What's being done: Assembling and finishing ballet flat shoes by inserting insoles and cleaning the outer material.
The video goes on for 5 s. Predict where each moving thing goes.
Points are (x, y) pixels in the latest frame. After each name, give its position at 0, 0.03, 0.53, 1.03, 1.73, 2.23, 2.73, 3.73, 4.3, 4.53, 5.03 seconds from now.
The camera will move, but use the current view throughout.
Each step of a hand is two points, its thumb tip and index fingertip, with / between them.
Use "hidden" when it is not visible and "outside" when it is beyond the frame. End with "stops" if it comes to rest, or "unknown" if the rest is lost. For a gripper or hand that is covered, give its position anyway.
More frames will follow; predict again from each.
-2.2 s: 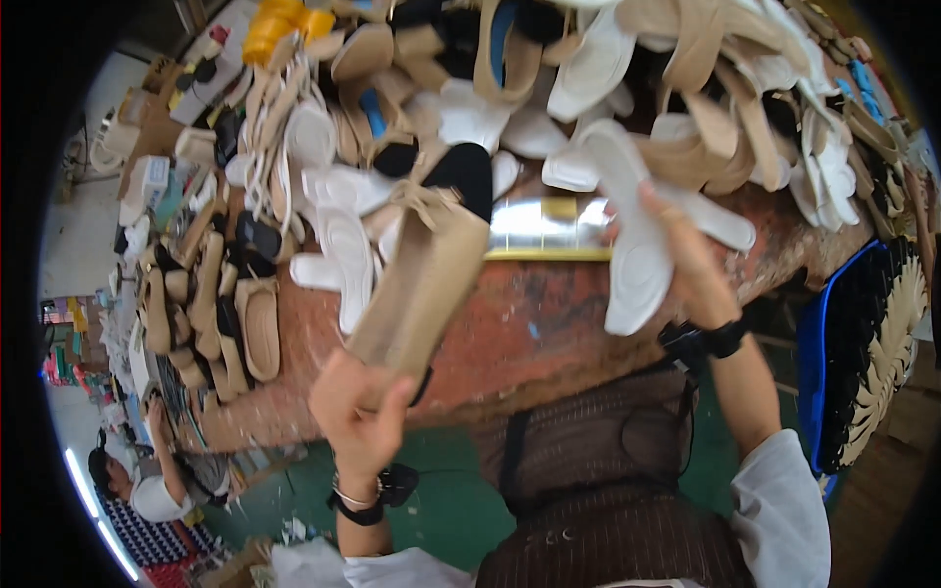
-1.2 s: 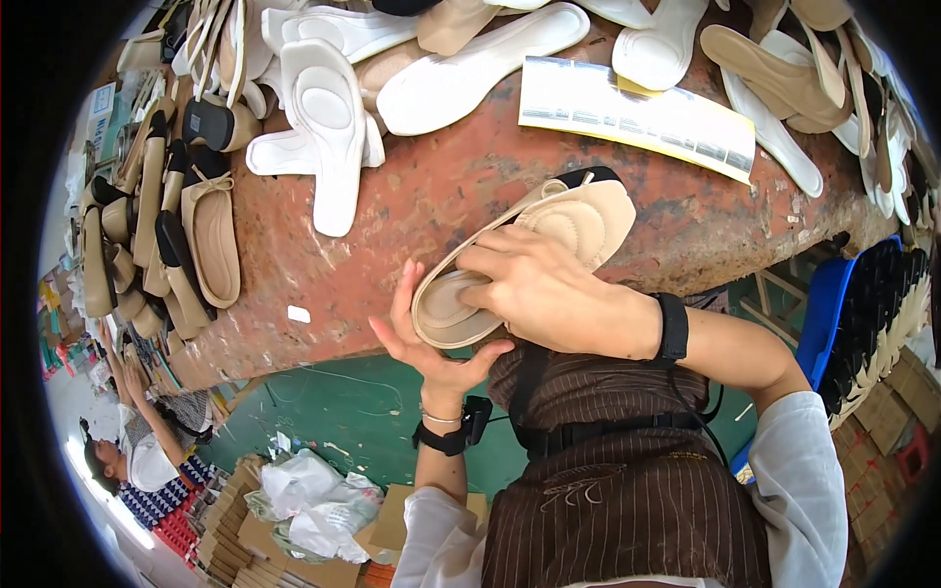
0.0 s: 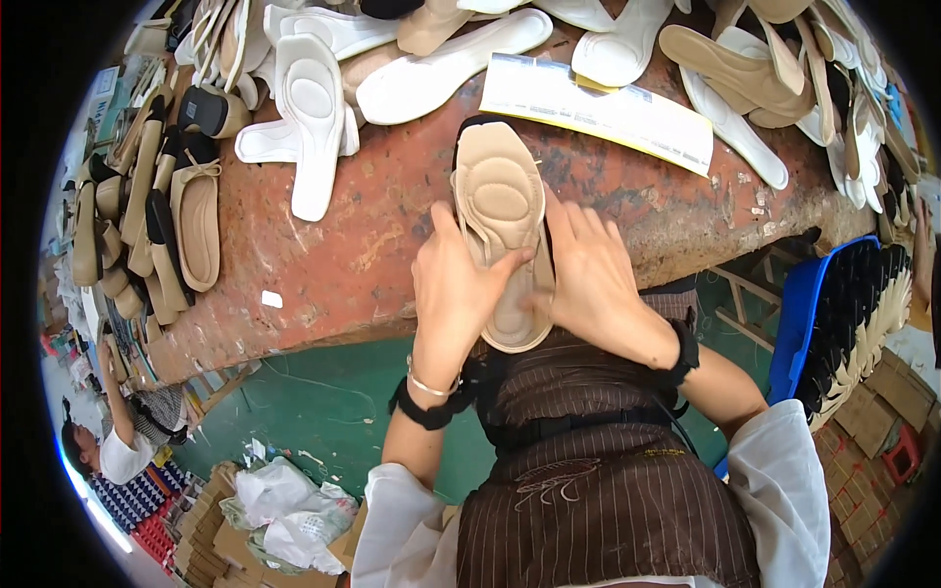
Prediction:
beige ballet flat with black toe: (503, 243) (501, 245) (504, 237) (498, 223) (497, 228) hidden hidden hidden hidden hidden hidden
beige ballet flat with black toe: outside outside outside outside outside outside outside (492, 256) (491, 248) (488, 255) (518, 206)
beige insole with white underside: (620, 41) (620, 41) (620, 41) (620, 41) (620, 41) (619, 69) (736, 120) (524, 243) (520, 255) (508, 254) (519, 231)
left hand: (515, 249)/(453, 213) (516, 243)/(454, 208) (514, 249)/(454, 216) (549, 307)/(451, 258) (538, 318)/(465, 259) unknown
right hand: (530, 283)/(551, 197) (528, 278)/(546, 196) (505, 197)/(505, 121) (487, 218)/(482, 174) (500, 231)/(486, 193) (619, 58)/(628, 26) (746, 144)/(701, 72) (480, 307)/(452, 279) (461, 323)/(427, 299) (506, 309)/(486, 276) (526, 230)/(528, 211)

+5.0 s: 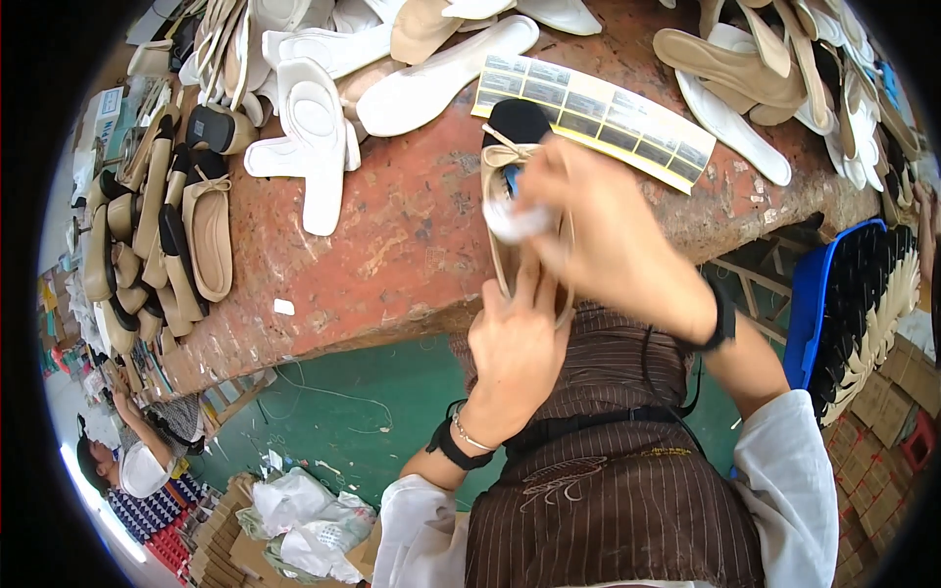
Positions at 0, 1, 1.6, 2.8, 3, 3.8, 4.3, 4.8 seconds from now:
beige ballet flat with black toe: (522, 206) (525, 196) (166, 312) hidden hidden hidden hidden hidden
beige insole with white underside: (734, 129) (734, 129) (736, 133) (730, 168) (727, 138) (757, 167) (773, 204) (615, 233)
beige ballet flat with black toe: hidden hidden hidden outside (312, 17) stops
left hand: (566, 315)/(548, 283) (563, 319)/(547, 292) (149, 404)/(149, 373) outside outside unknown
right hand: (528, 226)/(529, 208) (507, 214)/(506, 169) (720, 155)/(734, 122) (734, 171)/(728, 191) (753, 131)/(758, 120) (745, 181)/(729, 138) (798, 180)/(742, 176) (566, 289)/(552, 263)

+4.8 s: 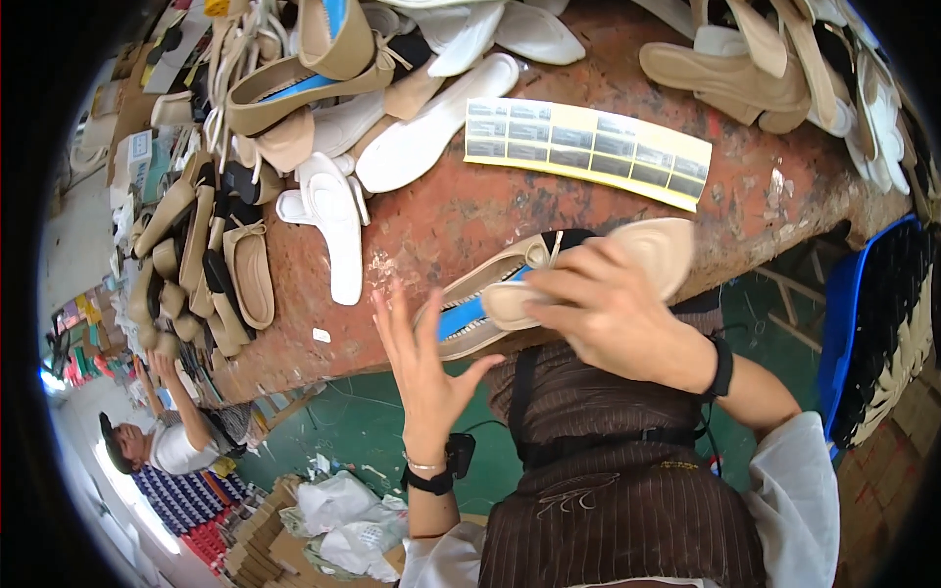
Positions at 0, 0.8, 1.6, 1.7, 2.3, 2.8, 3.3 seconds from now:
beige ballet flat with black toe: (493, 294) (478, 293) (521, 259) (509, 250) (523, 245) (519, 243) (534, 242)
beige insole with white underside: (595, 272) (512, 293) (506, 264) (506, 308) (515, 262) (507, 256) (531, 260)
left hand: (492, 352)/(445, 290) (483, 375)/(382, 306) (569, 344)/(549, 299) (571, 343)/(554, 299) (581, 349)/(565, 321) (577, 347)/(560, 327) (586, 354)/(568, 326)
right hand: (556, 325)/(539, 303) (478, 356)/(447, 335) (504, 223)/(497, 195) (521, 306)/(515, 282) (536, 264)/(520, 215) (530, 299)/(510, 235) (526, 232)/(524, 202)

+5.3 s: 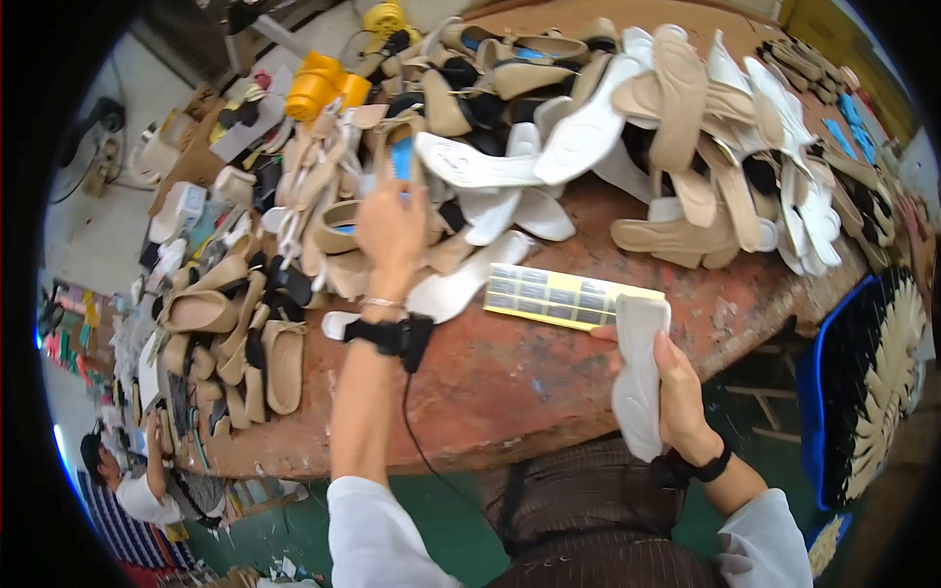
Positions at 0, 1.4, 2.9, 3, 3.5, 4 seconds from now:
beige ballet flat with black toe: (400, 165) (476, 402) (491, 391) (507, 394) (526, 377) (532, 374)
beige insole with white underside: hidden (519, 368) (485, 383) (491, 391) (512, 390) (515, 382)
beige insole with white underside: (640, 375) (562, 273) stops
left hand: (419, 185)/(404, 185) (472, 432)/(416, 396) (470, 429)/(447, 407) (516, 448)/(490, 413) (561, 457)/(543, 432) (558, 459)/(545, 436)
right hand: (665, 333)/(612, 328) (484, 425)/(469, 412) (505, 406)/(490, 389) (523, 362)/(517, 339) (527, 391)/(516, 366) (534, 418)/(523, 376)

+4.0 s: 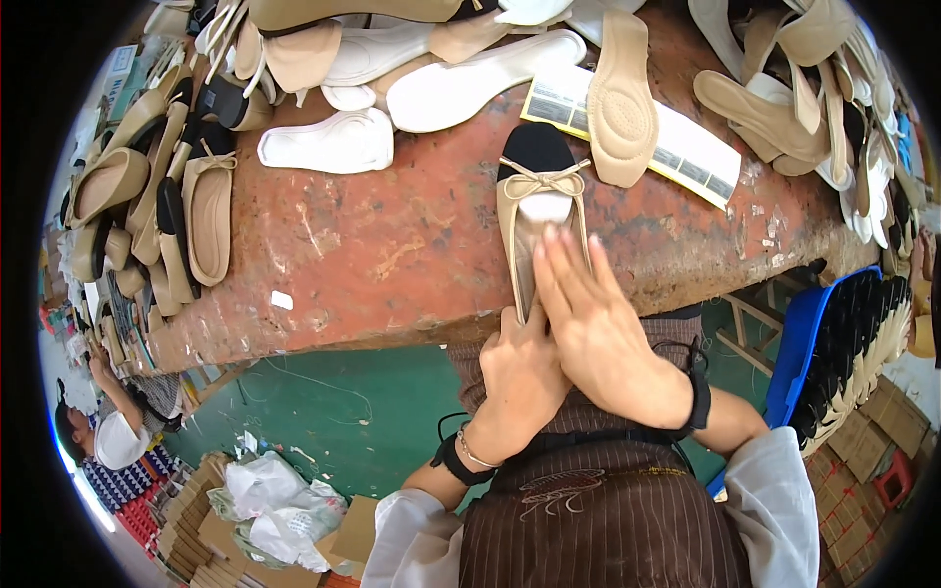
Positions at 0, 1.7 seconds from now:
left hand: (568, 346)/(555, 315) (566, 334)/(555, 280)
right hand: (554, 294)/(546, 232) (669, 163)/(668, 142)

